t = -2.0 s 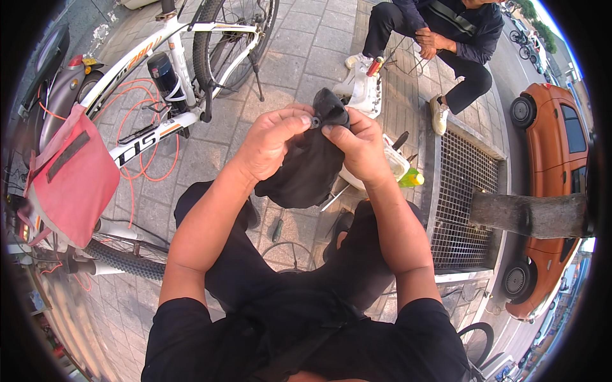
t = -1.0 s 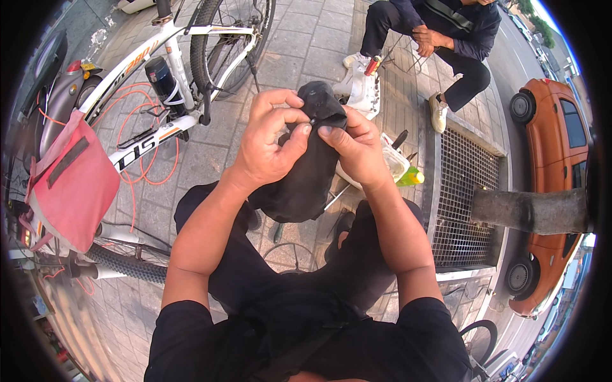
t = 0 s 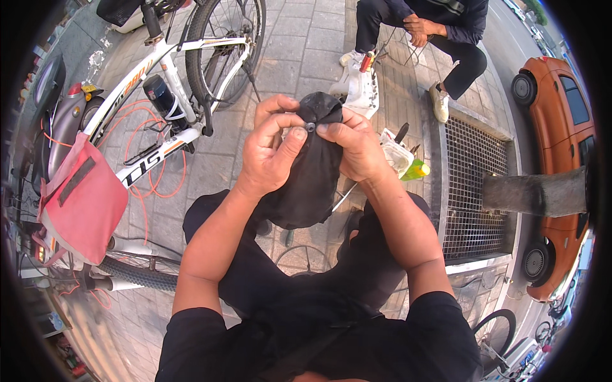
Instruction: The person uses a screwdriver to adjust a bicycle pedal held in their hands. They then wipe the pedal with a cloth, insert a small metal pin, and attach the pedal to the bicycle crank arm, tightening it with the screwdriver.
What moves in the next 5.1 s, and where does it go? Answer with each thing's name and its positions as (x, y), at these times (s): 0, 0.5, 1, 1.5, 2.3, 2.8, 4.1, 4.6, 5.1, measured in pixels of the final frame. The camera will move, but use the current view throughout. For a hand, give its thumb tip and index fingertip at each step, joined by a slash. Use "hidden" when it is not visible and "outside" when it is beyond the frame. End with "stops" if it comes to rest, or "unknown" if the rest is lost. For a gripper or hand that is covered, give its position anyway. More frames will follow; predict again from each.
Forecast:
black cloth: (308, 172) (316, 154) (310, 164) (306, 161) (284, 222) (286, 244) (277, 202) stops
small metal nut: (310, 127) (304, 118) (298, 115) (294, 111) (285, 111) (268, 113) (183, 91) (186, 89) hidden
black bicycle pedal: (263, 227) (263, 227) (263, 227) (263, 227) (263, 227) (263, 227) (263, 227) (262, 148) (266, 151)
left hand: (303, 134)/(303, 127) (293, 123)/(307, 119) (285, 116)/(305, 111) (284, 116)/(300, 113) (278, 121)/(280, 111) (256, 118)/(270, 114) (174, 99)/(184, 96) (177, 97)/(184, 96) (183, 94)/(192, 92)
right hand: (322, 127)/(311, 112) (319, 123)/(310, 112) (314, 121)/(307, 114) (312, 121)/(307, 115) (294, 197)/(292, 196) (300, 249)/(308, 244) (300, 183)/(306, 185) (304, 192)/(309, 188) (297, 194)/(319, 192)

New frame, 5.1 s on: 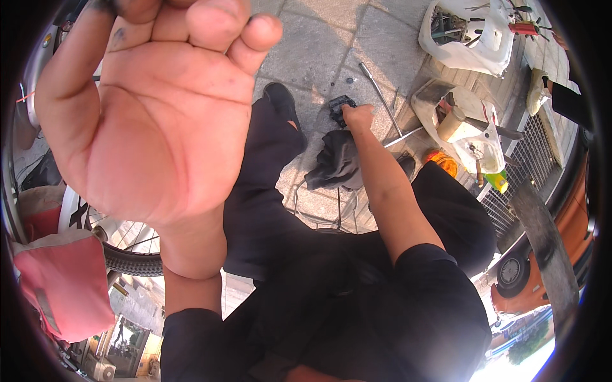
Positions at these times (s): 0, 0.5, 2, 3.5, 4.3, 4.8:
black bicycle pedal: (341, 109) (343, 99) (319, 0) outside stops
left hand: (63, 59)/(100, 22) outside (520, 230)/(514, 208) (522, 229)/(514, 205) (521, 230)/(515, 206) (505, 217)/(511, 207)
right hand: (343, 106)/(370, 108) (346, 94)/(347, 99) outside/(345, 8) outside outside outside

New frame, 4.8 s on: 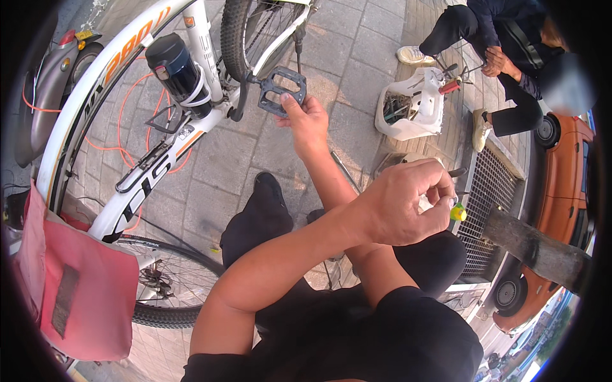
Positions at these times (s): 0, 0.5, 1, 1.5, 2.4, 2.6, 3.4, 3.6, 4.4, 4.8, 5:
small metal nut: (455, 200) (449, 202) (446, 186) hidden hidden hidden (337, 136) (336, 129) (306, 100) (285, 99) (284, 99)
black bicycle pedal: (282, 92) (273, 90) (272, 90) (273, 89) (274, 88) (273, 88) (311, 93) (311, 93) (288, 86) (285, 88) (281, 87)
left hand: (442, 205)/(443, 197) (439, 207)/(441, 201) (433, 185)/(433, 179) (230, 68)/(235, 71) (236, 67)/(243, 67) (236, 62)/(239, 63) (329, 128)/(345, 139) (330, 123)/(346, 132) (278, 110)/(259, 78) (275, 110)/(282, 69) (273, 109)/(278, 73)
right hand: (285, 94)/(286, 98) (271, 93)/(273, 97) (273, 92)/(273, 96) (281, 90)/(277, 100) (277, 90)/(276, 101) (272, 89)/(271, 98) (340, 142)/(335, 130) (336, 138)/(333, 125) (306, 108)/(310, 101) (287, 106)/(287, 100) (286, 106)/(287, 100)

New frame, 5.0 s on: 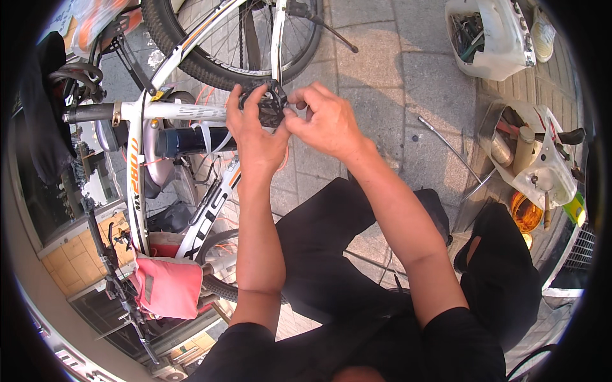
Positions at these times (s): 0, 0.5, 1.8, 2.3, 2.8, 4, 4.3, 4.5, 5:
left hand: (288, 117)/(264, 86) (284, 117)/(254, 97) (285, 119)/(269, 115) stops

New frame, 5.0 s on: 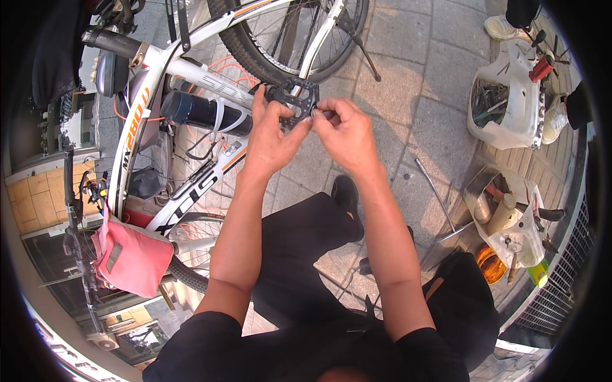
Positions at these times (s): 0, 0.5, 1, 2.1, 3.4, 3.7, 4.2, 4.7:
small metal nut: (315, 108) (314, 108) (314, 108) (317, 107) (316, 106) (315, 107) (318, 107) (329, 104)
right hand: (318, 115)/(321, 108) (319, 115)/(322, 107) (317, 115)/(322, 107) (321, 114)/(324, 106) (320, 113)/(323, 106) (320, 112)/(324, 105) (321, 111)/(324, 107) (328, 106)/(331, 105)

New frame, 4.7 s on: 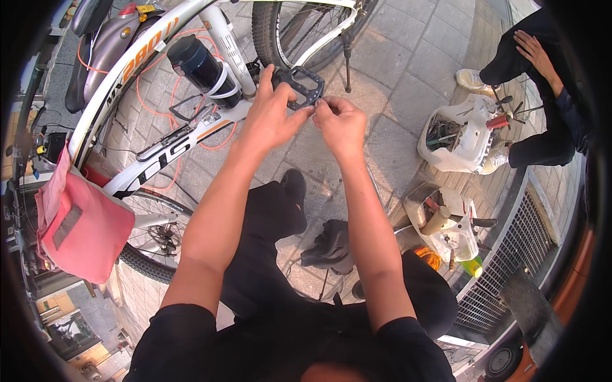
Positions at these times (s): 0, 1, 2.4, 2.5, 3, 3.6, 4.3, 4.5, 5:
right hand: (319, 102)/(319, 102) (330, 99)/(328, 102) (327, 103)/(330, 102) (327, 104)/(330, 101) (326, 103)/(328, 103) (332, 100)/(326, 107) (326, 105)/(329, 98) stops

